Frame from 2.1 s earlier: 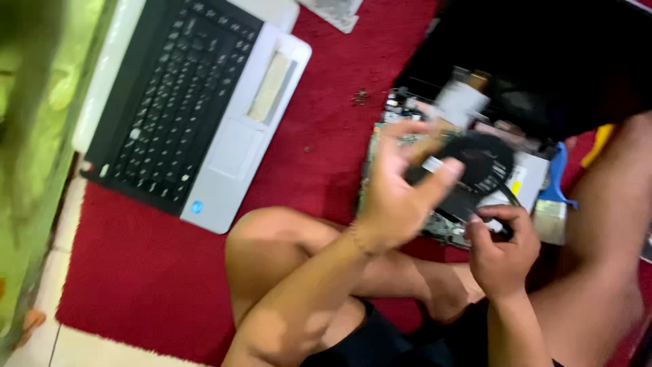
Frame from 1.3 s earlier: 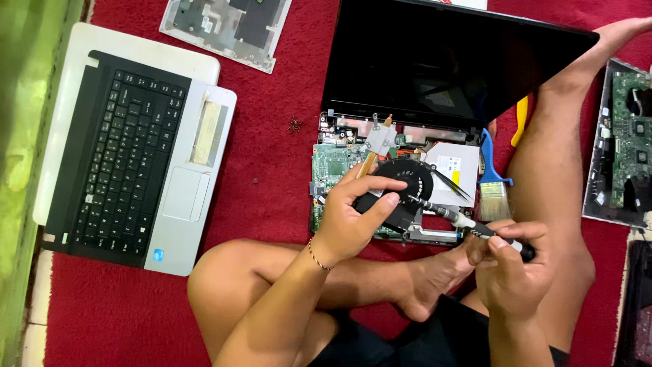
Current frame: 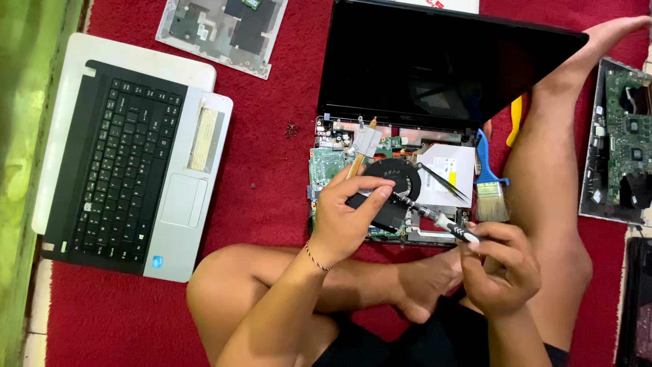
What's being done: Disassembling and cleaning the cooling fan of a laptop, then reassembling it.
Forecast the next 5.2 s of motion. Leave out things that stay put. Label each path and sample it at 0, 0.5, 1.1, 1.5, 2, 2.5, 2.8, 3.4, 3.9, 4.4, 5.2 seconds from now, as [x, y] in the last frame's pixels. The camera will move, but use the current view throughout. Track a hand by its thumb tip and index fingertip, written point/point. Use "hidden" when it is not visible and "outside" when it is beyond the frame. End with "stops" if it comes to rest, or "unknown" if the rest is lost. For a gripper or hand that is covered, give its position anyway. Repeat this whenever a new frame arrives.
black cooling fan with copper heatsink: [387, 186] [386, 182] [423, 221] [391, 186] [396, 196] [400, 208] [400, 207] [400, 204] [402, 192] [401, 200] [409, 210]
black and white precision screwdriver: [446, 223] [437, 216] [457, 205] [476, 221] [469, 237] [474, 240] [472, 235] [466, 231] [469, 231] [477, 226] [481, 224]
left hand: [386, 188]/[391, 184] [383, 183]/[388, 181] [425, 223]/[427, 215] [389, 189]/[392, 185] [399, 205]/[396, 195] [405, 217]/[403, 208] [403, 218]/[402, 208] [399, 210]/[402, 203] [396, 202]/[370, 147] [393, 194]/[394, 179] [396, 199]/[402, 181]
right hand: [464, 243]/[477, 244] [450, 236]/[460, 230] [469, 235]/[480, 230] [492, 241]/[499, 234] [494, 245]/[506, 250] [494, 244]/[510, 248] [492, 239]/[504, 236] [488, 236]/[494, 235] [490, 236]/[509, 239] [496, 231]/[516, 239] [501, 230]/[522, 235]

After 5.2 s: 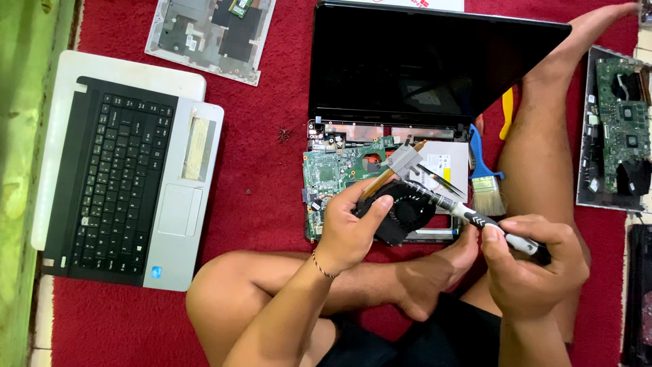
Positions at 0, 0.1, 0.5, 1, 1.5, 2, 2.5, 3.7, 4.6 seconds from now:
black cooling fan with copper heatsink: [400, 207] [401, 206] [394, 198] [394, 199] [392, 195] [379, 185] [375, 183] stops
black and white precision screwdriver: [473, 217] [472, 217] [462, 224] [460, 225] [457, 224] [450, 217] [444, 213] [440, 205] [439, 208]
left hand: [387, 197]/[392, 179] [385, 196]/[389, 177] [383, 191]/[382, 176] [384, 193]/[386, 177] [385, 194]/[385, 180] [375, 188]/[374, 175] [369, 187]/[367, 173] stops
right hand: [493, 222]/[514, 226] [493, 222]/[513, 227] [479, 231]/[500, 237] [474, 234]/[496, 238] [472, 233]/[491, 238] [470, 242]/[488, 221] [472, 234]/[488, 221] [455, 225]/[482, 203] [440, 223]/[466, 213]

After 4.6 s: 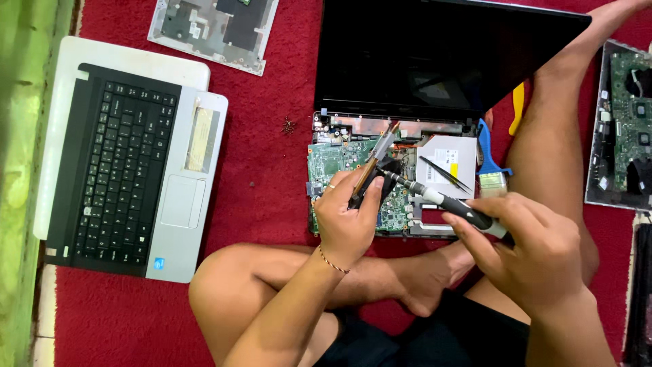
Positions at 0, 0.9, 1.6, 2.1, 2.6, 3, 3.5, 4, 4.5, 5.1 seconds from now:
black cooling fan with copper heatsink: [381, 178] [374, 171] [392, 186] [394, 184] [399, 195] [398, 194] [396, 192] [395, 193] [403, 196] [384, 193]
black and white precision screwdriver: [448, 204] [521, 201] [440, 174] [474, 183] [431, 199] [433, 197] [430, 203] [430, 203] [468, 221] [357, 206]
left hand: [377, 180]/[373, 166] [362, 166]/[359, 153] [391, 184]/[377, 174] [379, 175]/[370, 151] [402, 185]/[403, 177] [395, 177]/[400, 173] [399, 180]/[398, 176] [390, 180]/[390, 176] [387, 190]/[368, 145] [378, 196]/[343, 133]
right hand: [448, 219]/[476, 209] [529, 209]/[514, 206] [422, 168]/[423, 167] [434, 180]/[433, 176] [410, 184]/[407, 176] [436, 205]/[436, 185] [439, 207]/[430, 194] [439, 210]/[433, 195] [428, 231]/[455, 206] [355, 212]/[366, 197]

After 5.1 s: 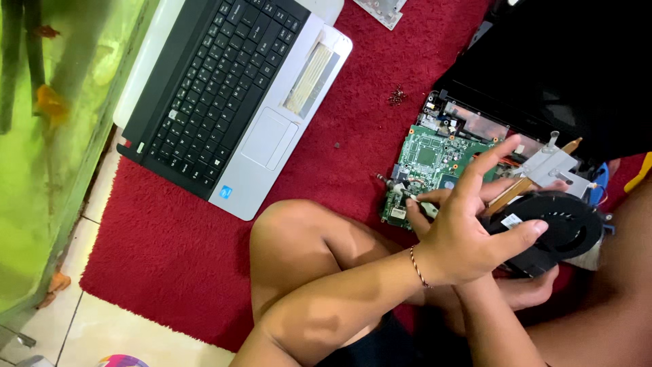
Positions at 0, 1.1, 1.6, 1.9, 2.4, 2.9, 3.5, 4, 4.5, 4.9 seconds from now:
black cooling fan with copper heatsink: [545, 227] [520, 203] [530, 215] [531, 217] [538, 228] [534, 234] [538, 215] [535, 220] [538, 232] [527, 227]
black and white precision screwdriver: [428, 208] [601, 280] [580, 276] [584, 279] [587, 287] [594, 289] [615, 272] [590, 244] [608, 220] [627, 242]
left hand: [536, 228]/[512, 140] [516, 199]/[536, 186] [537, 214]/[546, 212] [536, 217]/[546, 213] [543, 224]/[551, 224] [541, 239]/[551, 232] [520, 206]/[507, 211] [521, 217]/[483, 145] [528, 224]/[528, 179] [509, 208]/[508, 185]
right hand: [423, 214]/[441, 203] [620, 293]/[641, 308] [596, 289]/[615, 301] [598, 292]/[622, 307] [600, 300]/[628, 313] [608, 302]/[638, 316] [625, 300]/outside [591, 267]/[609, 269] [609, 241]/[635, 249] [646, 266]/outside

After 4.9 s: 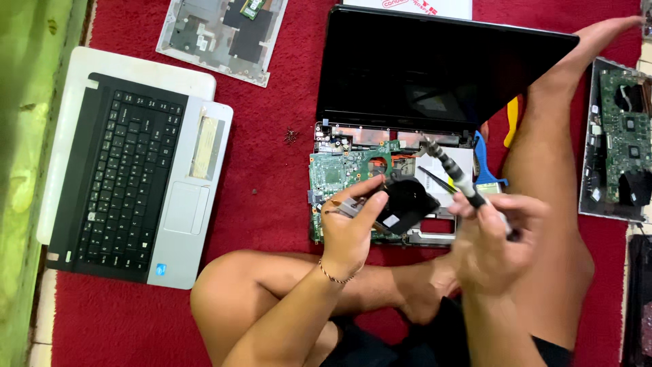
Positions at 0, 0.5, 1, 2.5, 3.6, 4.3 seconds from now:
black cooling fan with copper heatsink: [403, 205] [394, 201] [395, 206] [380, 193] stops
black and white precision screwdriver: [469, 191] [465, 217] [455, 219] [450, 203] [438, 199] [446, 202]
left hand: [383, 195]/[379, 177] [372, 189]/[371, 173] [374, 189]/[373, 175] [369, 191]/[366, 175] stops
right hand: [486, 204]/[506, 202] [480, 229]/[508, 235] [466, 229]/[494, 238] [463, 230]/[495, 195] [451, 224]/[463, 209] [456, 225]/[483, 201]

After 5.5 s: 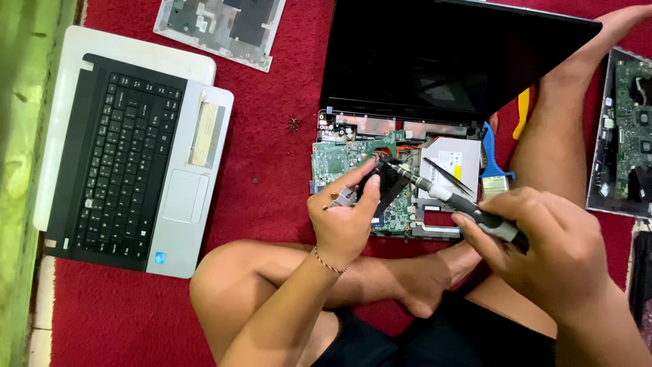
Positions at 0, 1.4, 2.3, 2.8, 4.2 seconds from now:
black cooling fan with copper heatsink: [383, 181] [377, 177] [407, 193] [405, 179] [392, 166]
black and white precision screwdriver: [455, 202] [458, 198] [463, 214] [457, 205] [448, 201]
left hand: [373, 178]/[372, 163] [368, 184]/[366, 157] [388, 193]/[390, 156] [395, 181]/[391, 165] [384, 184]/[385, 158]
right hand: [460, 220]/[492, 209] [466, 215]/[480, 200] [470, 226]/[481, 213] [463, 224]/[490, 218] [459, 218]/[469, 209]

